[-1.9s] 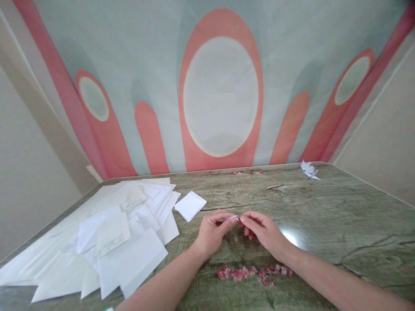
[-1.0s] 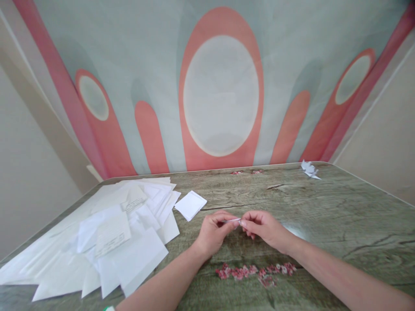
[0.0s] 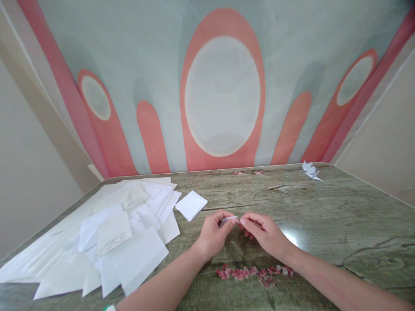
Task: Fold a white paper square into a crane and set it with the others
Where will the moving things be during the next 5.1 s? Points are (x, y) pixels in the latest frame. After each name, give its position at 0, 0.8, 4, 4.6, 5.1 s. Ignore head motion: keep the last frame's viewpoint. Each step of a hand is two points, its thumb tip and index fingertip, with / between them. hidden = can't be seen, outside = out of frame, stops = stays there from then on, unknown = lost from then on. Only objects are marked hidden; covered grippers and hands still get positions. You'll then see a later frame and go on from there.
white origami paper crane: (231, 219) (232, 220) (229, 223) (235, 226) (236, 224)
left hand: (237, 220)/(236, 224) (238, 220)/(237, 225) (234, 217)/(235, 210) (241, 224)/(236, 213) (239, 222)/(235, 215)
right hand: (241, 221)/(240, 230) (242, 225)/(241, 231) (256, 205)/(251, 201) (242, 219)/(241, 226) (245, 216)/(242, 220)

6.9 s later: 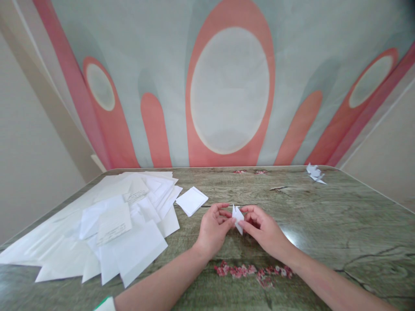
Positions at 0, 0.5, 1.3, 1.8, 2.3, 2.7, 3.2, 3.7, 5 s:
left hand: (238, 221)/(229, 207) (233, 229)/(241, 225) (238, 231)/(241, 228) (237, 229)/(241, 227) (238, 229)/(241, 227) (237, 224)/(237, 224) (237, 223)/(235, 224) (241, 229)/(242, 228) (237, 235)/(239, 226)
right hand: (241, 221)/(241, 214) (241, 222)/(242, 224) (247, 230)/(240, 229) (246, 232)/(240, 231) (245, 225)/(242, 228) (244, 222)/(244, 229) (244, 219)/(247, 227) (243, 220)/(246, 225) (243, 222)/(252, 220)

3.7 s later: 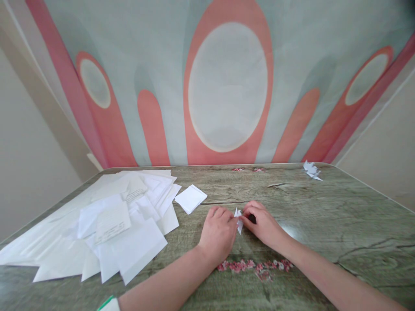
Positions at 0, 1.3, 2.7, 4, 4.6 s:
left hand: (239, 225)/(240, 225) (235, 231)/(237, 222) (236, 233)/(242, 218) (234, 223)/(232, 217) (232, 224)/(232, 218)
right hand: (241, 217)/(244, 221) (241, 219)/(250, 217) (241, 210)/(249, 213) (243, 220)/(244, 219) (241, 222)/(243, 221)

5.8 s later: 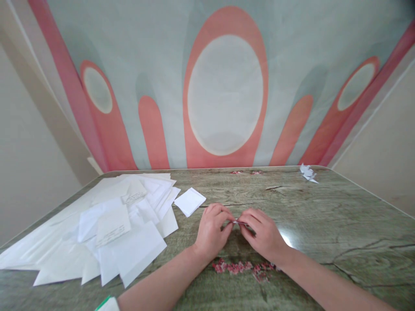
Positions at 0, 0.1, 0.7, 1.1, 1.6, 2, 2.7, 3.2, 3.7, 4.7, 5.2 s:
left hand: (231, 223)/(236, 222) (231, 222)/(235, 221) (233, 228)/(235, 229) (234, 229)/(236, 231) (232, 225)/(233, 228) (232, 224)/(232, 226) (235, 242)/(237, 226) (237, 242)/(236, 226) (235, 240)/(235, 225) (234, 238)/(235, 225) (236, 234)/(234, 234)
right hand: (243, 223)/(239, 225) (243, 223)/(240, 224) (241, 226)/(242, 231) (242, 228)/(240, 231) (240, 223)/(241, 229) (238, 221)/(241, 227) (237, 221)/(242, 226) (237, 222)/(243, 224) (238, 221)/(246, 222) (236, 215)/(245, 222) (239, 215)/(243, 220)

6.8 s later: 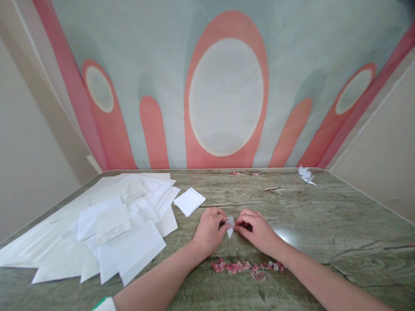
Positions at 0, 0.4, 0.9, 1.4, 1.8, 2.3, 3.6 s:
right hand: (235, 228)/(237, 229) (235, 228)/(235, 227) (235, 223)/(234, 228) (236, 221)/(235, 226) (235, 221)/(234, 224) (234, 224)/(236, 231) (238, 220)/(241, 227)

